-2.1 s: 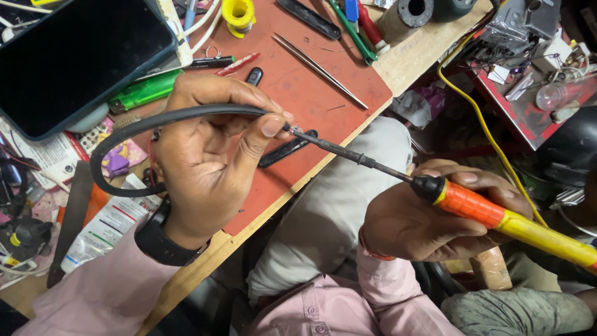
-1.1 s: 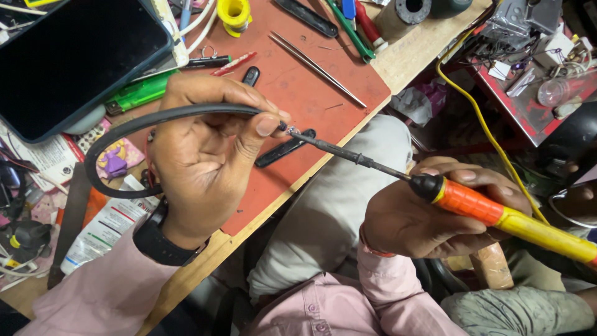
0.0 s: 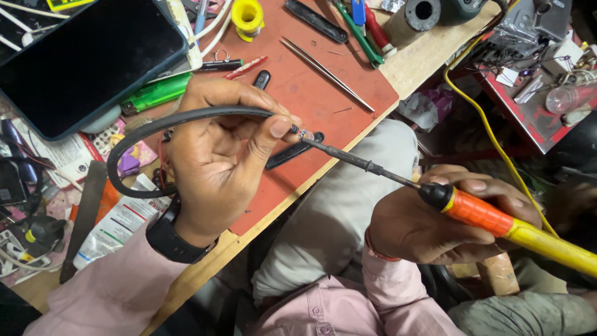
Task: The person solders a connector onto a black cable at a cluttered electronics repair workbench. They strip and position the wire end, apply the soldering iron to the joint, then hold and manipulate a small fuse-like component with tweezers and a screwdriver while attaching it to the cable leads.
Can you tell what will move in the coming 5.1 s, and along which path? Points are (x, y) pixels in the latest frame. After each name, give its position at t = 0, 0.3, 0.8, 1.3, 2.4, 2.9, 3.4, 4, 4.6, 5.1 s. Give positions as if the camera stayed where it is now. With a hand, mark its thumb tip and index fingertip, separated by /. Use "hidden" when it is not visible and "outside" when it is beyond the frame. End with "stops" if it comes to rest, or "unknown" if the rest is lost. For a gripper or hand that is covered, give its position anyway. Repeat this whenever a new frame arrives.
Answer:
black neckband cable: (136, 135) (137, 134) (137, 133) (138, 128) (137, 129) (141, 135) (141, 136) (142, 135) (143, 138) (147, 109)
yellow and orange soldering iron: (459, 203) (459, 204) (457, 205) (450, 205) (455, 212) (449, 210) (452, 213) (443, 215) (506, 216) hidden
left hand: (282, 119)/(255, 106) (281, 122)/(254, 101) (283, 121)/(256, 108) (280, 121)/(254, 108) (281, 119)/(252, 107) (280, 123)/(254, 111) (283, 123)/(255, 112) (283, 126)/(254, 113) (285, 127)/(256, 114) (278, 126)/(276, 111)
right hand: (490, 238)/(509, 201) (486, 239)/(508, 203) (484, 238)/(518, 201) (480, 238)/(492, 202) (481, 249)/(500, 221) (474, 247)/(497, 218) (488, 255)/(496, 213) (469, 250)/(489, 221) (532, 247)/(547, 210) outside

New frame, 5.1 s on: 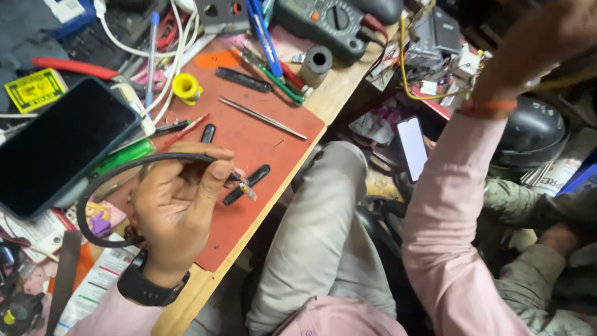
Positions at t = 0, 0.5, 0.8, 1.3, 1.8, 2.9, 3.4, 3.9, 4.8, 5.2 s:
black neckband cable: (110, 173) (102, 178) (106, 185) (118, 169) (122, 180) (115, 173) (125, 180) (128, 191) (135, 191) (129, 181)
left hand: (224, 164)/(221, 153) (227, 164)/(230, 153) (231, 165)/(233, 156) (229, 164)/(233, 154) (232, 165)/(239, 158) (225, 161)/(236, 159) (231, 171)/(241, 164) (231, 166)/(235, 143) (237, 171)/(243, 153) (233, 164)/(239, 147)

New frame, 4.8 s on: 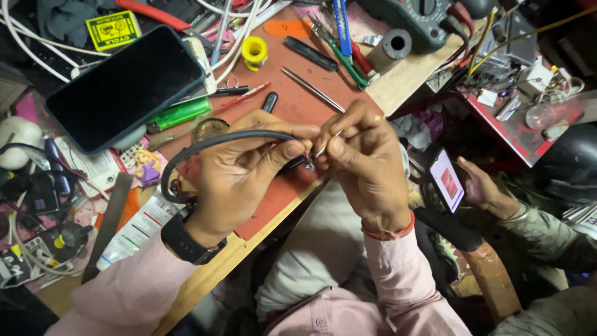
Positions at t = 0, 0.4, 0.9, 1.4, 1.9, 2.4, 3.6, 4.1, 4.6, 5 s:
black neckband cable: (196, 147) (193, 136) (204, 151) (207, 133) (206, 140) (185, 104) (162, 229) (255, 205) (327, 187) (318, 197)
left hand: (296, 147)/(306, 130) (294, 139)/(303, 123) (297, 142)/(308, 121) (311, 152)/(320, 125) (312, 154)/(326, 121) (284, 133)/(301, 112) (203, 194)/(201, 159) (128, 197)/(136, 168) (225, 186)/(244, 172) (252, 206)/(261, 203)
right hand: (335, 141)/(342, 132) (341, 116)/(339, 107) (321, 156)/(341, 126) (326, 150)/(348, 131) (455, 71)/(478, 69) (347, 128)/(352, 118) (245, 256)/(233, 215) (244, 259)/(220, 224) (323, 207)/(303, 198) (342, 195)/(322, 185)

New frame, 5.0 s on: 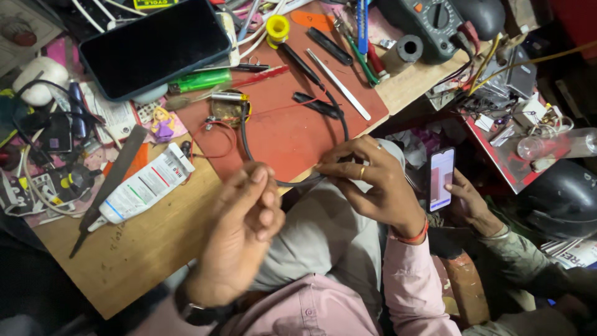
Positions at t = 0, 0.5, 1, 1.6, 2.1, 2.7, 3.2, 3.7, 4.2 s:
black neckband cable: (315, 179) (336, 163) (336, 177) (340, 175) (329, 187) (328, 172) (340, 159) stops
metal tweezers: (338, 84) (338, 84) (338, 84) (338, 84) (330, 80) (321, 170) (297, 182) stops
left hand: (255, 174)/(264, 174) (223, 122)/(212, 110) (250, 107)/(243, 96) (255, 153)/(265, 158) (256, 161)/(274, 154) (266, 166)/(281, 152) (265, 166)/(283, 153) (259, 159)/(273, 153) (262, 161)/(270, 158)
right hand: (338, 181)/(321, 167) (258, 170)/(265, 161) (283, 198)/(290, 188) (296, 197)/(301, 185) (354, 101)/(358, 89) (337, 172)/(330, 158) (309, 188)/(304, 180) (305, 190)/(299, 179) (291, 181)/(299, 175)

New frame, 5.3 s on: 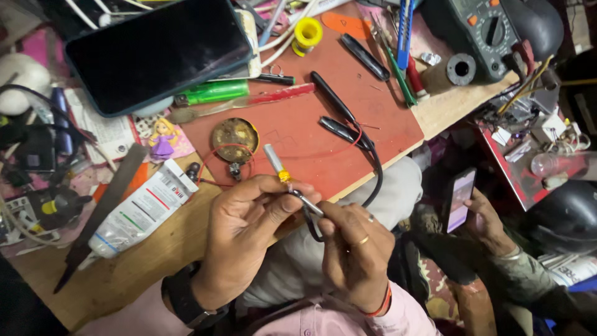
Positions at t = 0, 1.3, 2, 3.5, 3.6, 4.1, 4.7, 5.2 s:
black neckband cable: (371, 196) (375, 192) (374, 185) (334, 215) (346, 207) (348, 205) (353, 204) (344, 211)
metal tweezers: (317, 211) (322, 208) (315, 201) (360, 151) (385, 167) (360, 190) (321, 177) (307, 189)
left hand: (291, 202)/(300, 192) (288, 186)/(299, 177) (291, 190)/(299, 185) (298, 192)/(306, 187) (298, 195)/(307, 187) (296, 193)/(309, 185) (299, 196)/(310, 182) (301, 199)/(312, 188)
right hand: (324, 215)/(325, 205) (325, 218)/(321, 198) (318, 210)/(321, 206) (349, 179)/(342, 177) (381, 175)/(361, 178) (355, 197)/(359, 174) (376, 187)/(331, 158) (357, 192)/(323, 166)

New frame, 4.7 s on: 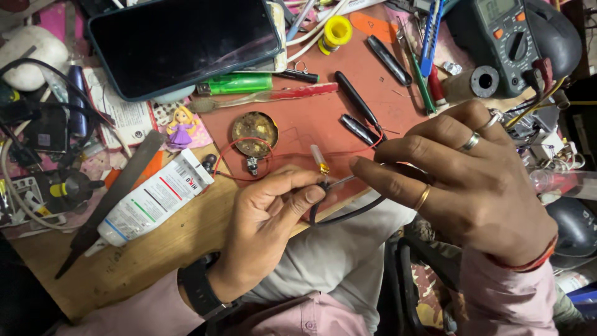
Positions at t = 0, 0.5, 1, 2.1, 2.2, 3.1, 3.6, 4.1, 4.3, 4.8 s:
black neckband cable: (368, 207) (359, 214) (358, 216) (369, 220) (370, 219) (376, 218) (373, 219) (371, 225) (379, 222) (384, 223)
metal tweezers: (350, 179) (334, 189) hidden (332, 182) (331, 182) (386, 56) (393, 73) stops
red wire with black earbud shell: (215, 165) (215, 165) (215, 165) (215, 165) (215, 165) (215, 165) (216, 166) (206, 172) (185, 135) hidden
left hand: (315, 196)/(326, 183) (316, 199)/(327, 189) (316, 194)/(327, 187) (311, 194)/(321, 188) (311, 194)/(321, 189) (320, 187)/(329, 176) (335, 197)/(346, 182) (334, 195)/(347, 180) (325, 188)/(340, 176) (318, 188)/(331, 168)
right hand: (399, 192)/(357, 161) (381, 196)/(349, 168) (378, 186)/(344, 170) (372, 181)/(337, 161) (366, 179)/(335, 160) (409, 69)/(408, 62) (252, 176)/(228, 164) (237, 174)/(191, 147) (239, 185)/(233, 167) (493, 249)/(543, 244)

